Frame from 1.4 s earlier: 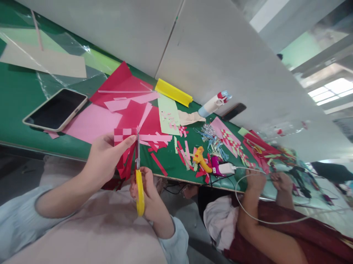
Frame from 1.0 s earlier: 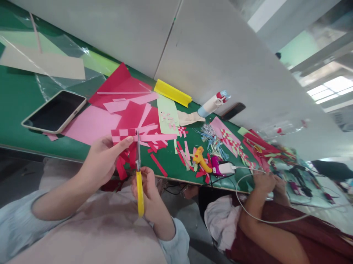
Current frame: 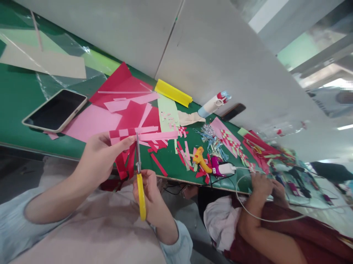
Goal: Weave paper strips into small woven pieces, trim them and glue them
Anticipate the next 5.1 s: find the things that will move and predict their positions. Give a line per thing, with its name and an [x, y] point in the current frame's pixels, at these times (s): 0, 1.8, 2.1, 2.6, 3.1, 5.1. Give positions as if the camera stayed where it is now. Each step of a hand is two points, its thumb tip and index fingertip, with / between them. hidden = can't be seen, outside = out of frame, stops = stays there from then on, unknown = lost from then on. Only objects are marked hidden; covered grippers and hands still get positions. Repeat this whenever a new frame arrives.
yellow and red handled scissors: [140, 177] [140, 176] [140, 176] [140, 176] [140, 176] [161, 151]
red and pink woven paper piece: [125, 138] hidden hidden hidden [125, 140] [119, 125]
right hand: [127, 192]/[138, 175] [124, 194]/[138, 175] [128, 190]/[138, 174] [128, 189]/[137, 175] [129, 188]/[138, 174] [157, 153]/[161, 152]

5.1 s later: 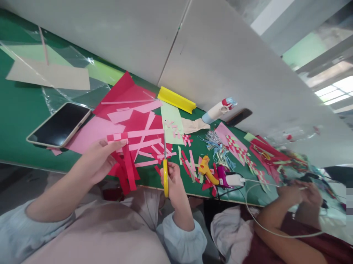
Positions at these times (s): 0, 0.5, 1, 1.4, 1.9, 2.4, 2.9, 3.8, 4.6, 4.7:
yellow and red handled scissors: [165, 164] [169, 156] [166, 153] [167, 154] [162, 160] stops
red and pink woven paper piece: [122, 142] [121, 138] [110, 137] [116, 143] [124, 149] [133, 147] [136, 143] [133, 148] [134, 151] [134, 151]
left hand: [128, 142]/[123, 148] [130, 139]/[122, 144] [121, 148]/[123, 152] unknown
right hand: [161, 168]/[166, 165] [168, 163]/[173, 157] [166, 157]/[170, 151] [166, 156]/[168, 153] [147, 156]/[139, 156] [144, 151]/[146, 148] [154, 141]/[154, 144] [151, 144]/[153, 151] [145, 149]/[149, 155] [145, 149]/[149, 155]

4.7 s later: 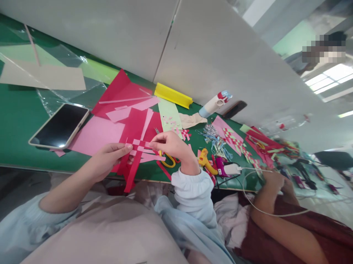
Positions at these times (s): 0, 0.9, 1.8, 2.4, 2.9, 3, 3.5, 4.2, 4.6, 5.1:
red and pink woven paper piece: [137, 147] [136, 147] [135, 150] [133, 150] [133, 150] [132, 149] [137, 142] [132, 142] [130, 138] [125, 144]
left hand: [137, 146]/[132, 155] [138, 150]/[134, 154] [137, 144]/[126, 151] [143, 152]/[135, 147] [142, 150]/[134, 147] [141, 148]/[133, 148] [141, 157]/[137, 156] [139, 149]/[135, 149] [138, 144]/[136, 144] [134, 146]/[127, 145]
right hand: [147, 145]/[151, 150] [142, 144]/[144, 148] [141, 147]/[144, 151] [140, 150]/[142, 153] [138, 150]/[140, 154] [139, 148]/[142, 152] [147, 138]/[149, 144] [144, 145]/[148, 153] [137, 152]/[137, 155] [142, 155]/[142, 160]

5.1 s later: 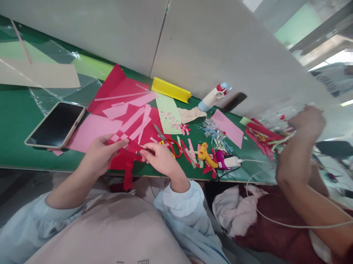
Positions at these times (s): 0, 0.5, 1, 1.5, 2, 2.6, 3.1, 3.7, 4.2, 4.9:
yellow and red handled scissors: [166, 142] [166, 143] [167, 142] [179, 145] [161, 163] [151, 164] [149, 163] [145, 161] [144, 161] [146, 159]
red and pink woven paper piece: [122, 141] [121, 141] [122, 141] [121, 140] [123, 135] [130, 134] [134, 136] stops
left hand: [132, 142]/[125, 142] [133, 141]/[127, 142] [131, 140]/[127, 142] [126, 139]/[124, 144] [131, 136]/[123, 133] [134, 129]/[131, 131] [135, 128]/[132, 134] [138, 130]/[130, 136] [136, 132]/[129, 138] [136, 131]/[133, 136]
right hand: [140, 151]/[141, 156] [167, 148]/[170, 146] [173, 151]/[173, 142] [178, 154]/[178, 142] [165, 175]/[153, 160] [151, 173]/[144, 162] [143, 175]/[143, 160] [140, 171]/[141, 161] [139, 168]/[140, 161] [141, 166]/[142, 158]

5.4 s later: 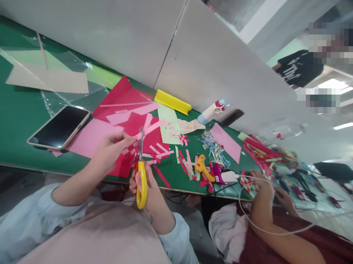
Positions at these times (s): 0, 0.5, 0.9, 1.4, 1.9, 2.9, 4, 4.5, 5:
yellow and red handled scissors: [141, 166] [140, 166] [141, 166] [141, 166] [141, 166] [140, 166] [146, 162] [166, 155] [161, 156]
left hand: [138, 138]/[131, 144] [138, 138]/[131, 146] [137, 138]/[131, 146] [138, 138]/[130, 146] [136, 140]/[130, 147] [135, 141]/[130, 147] [136, 139]/[131, 144] [131, 136]/[127, 137] [133, 140]/[130, 134]
right hand: [135, 173]/[137, 167] [135, 173]/[137, 165] [135, 172]/[138, 164] [134, 173]/[137, 165] [134, 173]/[137, 163] [133, 174]/[137, 167] [141, 165]/[143, 165] [153, 162]/[161, 157] [150, 160]/[158, 157]

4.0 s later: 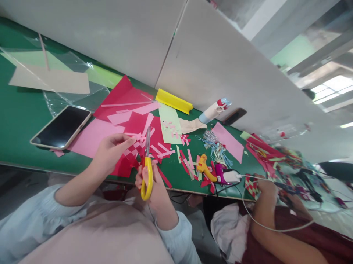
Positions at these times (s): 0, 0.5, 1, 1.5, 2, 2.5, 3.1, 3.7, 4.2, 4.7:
yellow and red handled scissors: [147, 162] [167, 156] [162, 156] [155, 154] [153, 151] [159, 142] [157, 130] [173, 136] [156, 174] [150, 176]
red and pink woven paper piece: [137, 144] [132, 142] [130, 145] [129, 143] [132, 139] [133, 139] [133, 138] [130, 135] [129, 140] [131, 143]
left hand: [137, 139]/[132, 144] [132, 136]/[128, 137] [134, 140]/[131, 134] [133, 136]/[129, 132] [134, 132]/[131, 130] [136, 133]/[133, 130] [126, 122]/[128, 131] [129, 140]/[123, 140] [127, 147]/[123, 141] [122, 152]/[120, 146]
right hand: [142, 166]/[144, 166] [154, 162]/[163, 157] [151, 160]/[159, 157] [144, 160]/[153, 155] [142, 158]/[151, 149] [148, 144]/[156, 142] [144, 132]/[156, 128] [163, 135]/[166, 136] [150, 179]/[152, 170] [144, 185]/[147, 174]

